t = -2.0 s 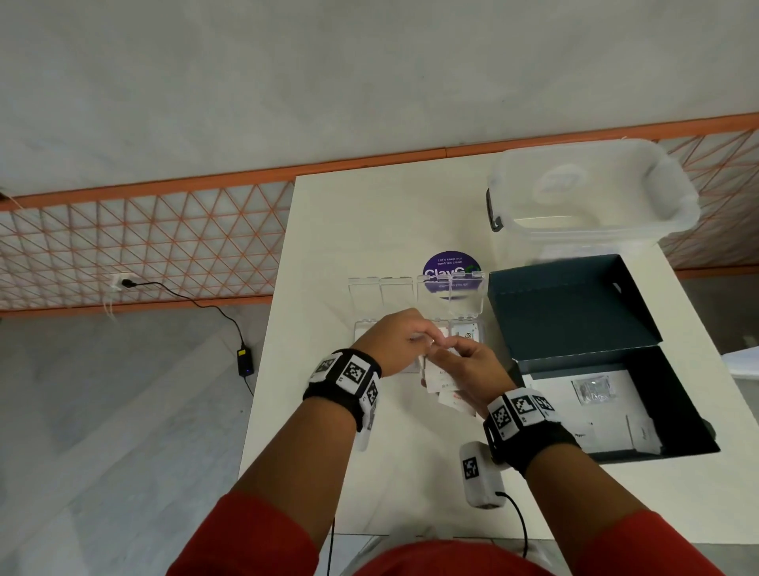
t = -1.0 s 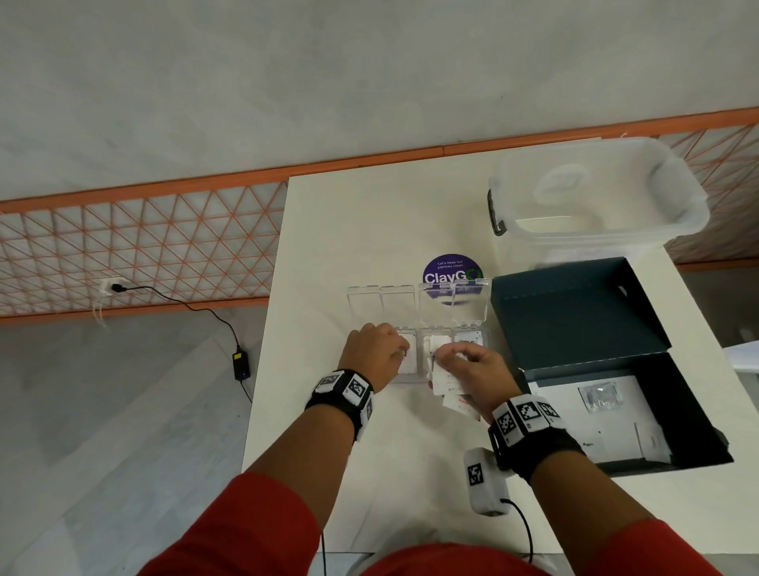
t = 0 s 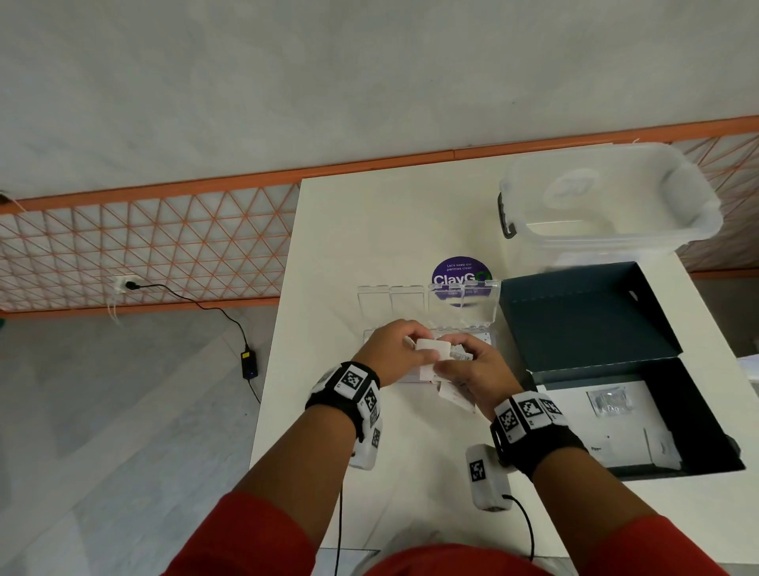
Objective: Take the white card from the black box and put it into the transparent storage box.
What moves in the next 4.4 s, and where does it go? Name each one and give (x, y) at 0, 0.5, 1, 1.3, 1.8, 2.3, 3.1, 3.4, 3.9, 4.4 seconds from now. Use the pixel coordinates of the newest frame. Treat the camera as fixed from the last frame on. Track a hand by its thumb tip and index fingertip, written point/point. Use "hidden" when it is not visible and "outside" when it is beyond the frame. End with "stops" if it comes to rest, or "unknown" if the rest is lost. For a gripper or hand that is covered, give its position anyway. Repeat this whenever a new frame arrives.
bunch of white cards: (452, 378) (484, 353) (482, 353) (479, 355) (475, 362) (479, 357) (483, 351) stops
small white card: hidden hidden hidden hidden (444, 343) (442, 348) (452, 357) hidden hidden hidden
left hand: (438, 351)/(435, 339) (420, 336)/(425, 331) (450, 354)/(436, 347) (450, 335)/(445, 333) (440, 342)/(447, 330) (432, 347)/(441, 344) (445, 339)/(448, 338) (471, 352)/(458, 357) (428, 346)/(434, 335) (432, 338)/(439, 331)
right hand: (436, 373)/(437, 349) (475, 349)/(481, 332) (471, 349)/(477, 332) (469, 352)/(471, 336) (462, 349)/(465, 337) (469, 342)/(473, 333) (477, 336)/(481, 327) (470, 333)/(474, 323) (469, 338)/(473, 330) (473, 340)/(476, 332)

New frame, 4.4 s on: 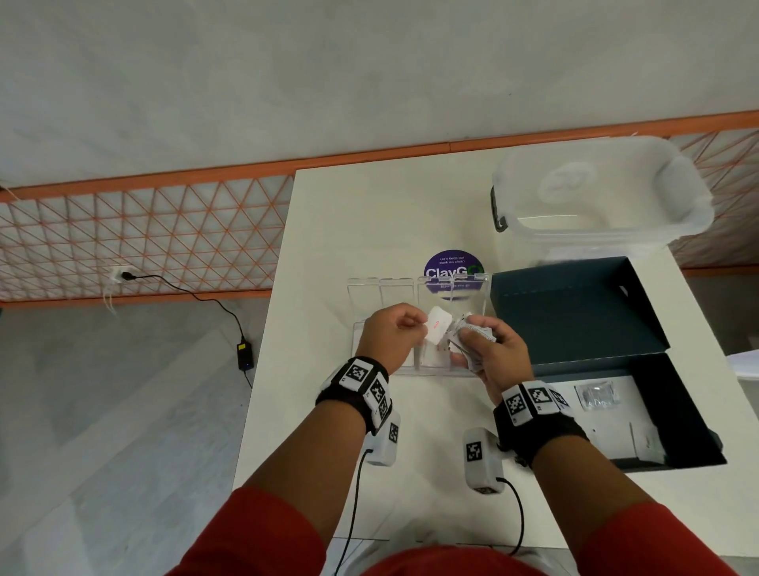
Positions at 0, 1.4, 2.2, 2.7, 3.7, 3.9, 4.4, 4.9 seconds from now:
bunch of white cards: (470, 340) (462, 341) (462, 355) (469, 359) (515, 344) (506, 343) (488, 345) (495, 347)
small white printed card: hidden hidden (441, 332) (448, 344) (477, 346) (471, 349) stops
white card with green mark: hidden hidden hidden hidden hidden hidden (469, 330) (443, 327)
left hand: (420, 330)/(427, 324) (436, 330)/(438, 319) (434, 345)/(447, 341) (445, 341)/(450, 329) (477, 345)/(472, 336) (474, 337)/(472, 324) (480, 343)/(464, 315) (449, 323)/(444, 316)
right hand: (461, 333)/(465, 325) (469, 335)/(461, 326) (461, 328)/(448, 328) (464, 338)/(460, 338) (519, 329)/(521, 317) (513, 334)/(509, 317) (483, 335)/(486, 317) (493, 343)/(495, 323)

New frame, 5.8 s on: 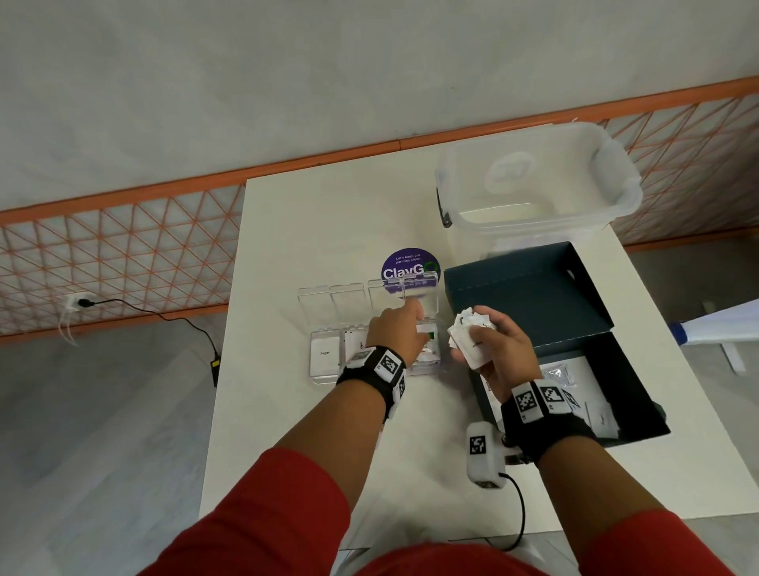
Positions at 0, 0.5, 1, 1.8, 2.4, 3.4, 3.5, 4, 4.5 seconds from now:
bunch of white cards: (471, 336) (465, 335) (470, 338) (467, 340) (462, 331) (412, 346) (403, 347) (392, 341) (386, 338)
small white card: hidden hidden hidden hidden hidden hidden hidden (356, 345) (321, 346)
left hand: (427, 330)/(419, 317) (434, 345)/(432, 317) (411, 329)/(419, 326) (435, 337)/(431, 333) (396, 336)/(406, 327) (406, 353)/(397, 317) (399, 351)/(391, 317) (357, 335)/(360, 313) (310, 336)/(305, 338)
right hand: (469, 332)/(471, 312) (462, 329)/(464, 309) (467, 333)/(469, 314) (466, 336)/(466, 315) (458, 329)/(459, 309) (403, 340)/(402, 324) (396, 337)/(394, 325) (379, 336)/(378, 322) (378, 332)/(377, 319)

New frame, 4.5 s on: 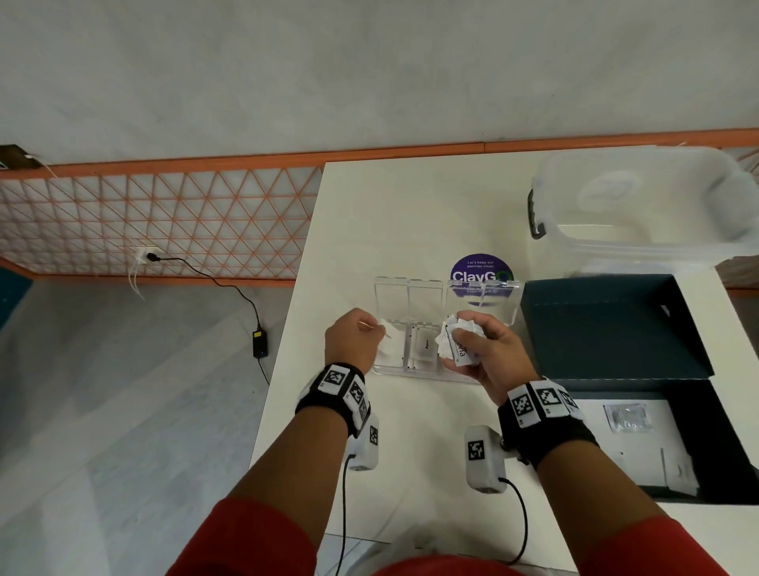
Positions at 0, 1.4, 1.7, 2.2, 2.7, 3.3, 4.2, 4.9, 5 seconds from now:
bunch of white cards: (459, 341) (457, 351) (461, 349) (474, 345) (482, 342) (482, 339) (508, 346) (520, 350) (518, 350)
small white card: hidden hidden hidden (434, 328) (415, 333) (430, 348) stops
white card with red print: hidden hidden hidden hidden hidden hidden (442, 331) (463, 356) (463, 356)
left hand: (380, 325)/(376, 326) (430, 345)/(432, 326) (429, 349)/(429, 334) (430, 338)/(432, 331) (407, 332)/(404, 325) (426, 334)/(430, 329) (427, 337)/(429, 331) (459, 342)/(462, 333) (457, 340)/(462, 333)
right hand: (452, 334)/(452, 320) (460, 348)/(453, 331) (464, 342)/(460, 331) (480, 340)/(476, 331) (489, 335)/(485, 327) (486, 333)/(483, 327) (510, 341)/(511, 332) (523, 344)/(521, 337) (522, 344)/(520, 337)

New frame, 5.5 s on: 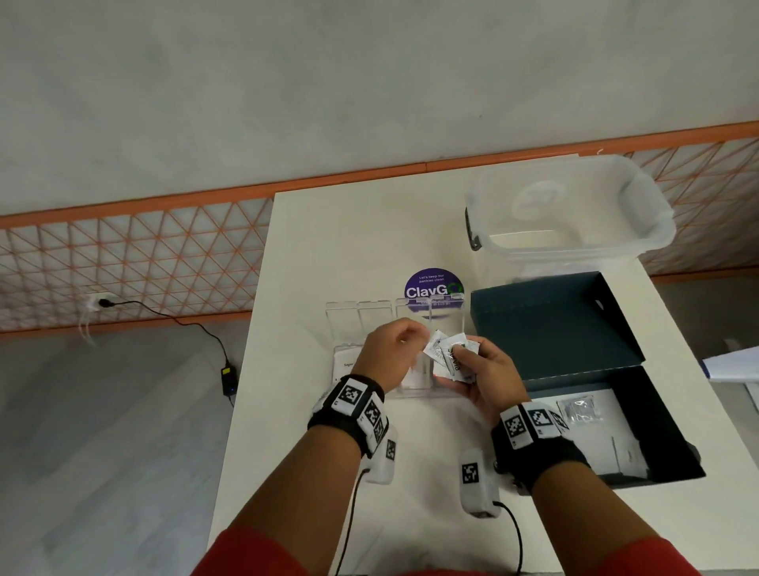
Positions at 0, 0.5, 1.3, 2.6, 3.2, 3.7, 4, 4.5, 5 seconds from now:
bunch of white cards: (452, 355) (456, 363) (497, 349) (472, 360) (464, 361) (484, 360) (483, 362) (483, 362) (473, 363)
white card with green mark: hidden hidden hidden (463, 346) (424, 339) (442, 357) (450, 365) hidden hidden
left hand: (429, 334)/(430, 337) (428, 358)/(435, 357) (441, 363)/(444, 353) (471, 363)/(455, 330) (415, 346)/(418, 322) (440, 345)/(435, 334) (446, 351)/(453, 350) (466, 371)/(454, 353) (447, 350)/(442, 341)
right hand: (453, 349)/(450, 342) (450, 349)/(443, 340) (501, 342)/(498, 335) (463, 348)/(459, 345) (465, 351)/(461, 343) (487, 351)/(482, 343) (486, 353)/(481, 345) (486, 354)/(481, 345) (473, 351)/(472, 344)

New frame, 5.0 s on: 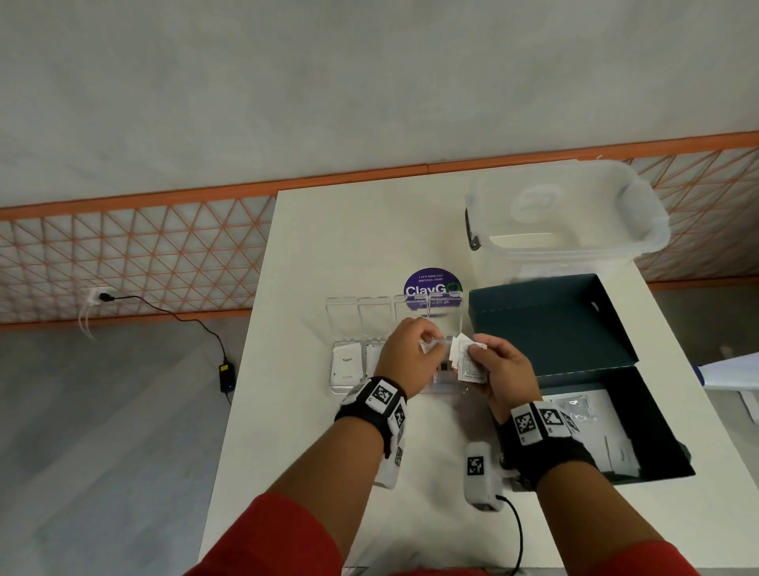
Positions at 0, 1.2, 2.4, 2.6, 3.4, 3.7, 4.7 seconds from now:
bunch of white cards: (470, 360) (486, 351) (465, 352) (451, 348) (447, 345) (447, 347) (458, 357)
small white card: hidden hidden (451, 348) (432, 344) (416, 369) stops
white card with red print: hidden hidden hidden hidden hidden (428, 346) (409, 354)
left hand: (445, 346)/(440, 337) (450, 353)/(451, 343) (453, 352)/(446, 335) (429, 342)/(427, 335) (404, 359)/(418, 352) (406, 347)/(415, 344) (388, 350)/(403, 355)
right hand: (471, 348)/(469, 342) (491, 351)/(495, 342) (460, 353)/(467, 342) (448, 353)/(453, 341) (449, 355)/(451, 338) (448, 353)/(450, 339) (457, 362)/(460, 348)

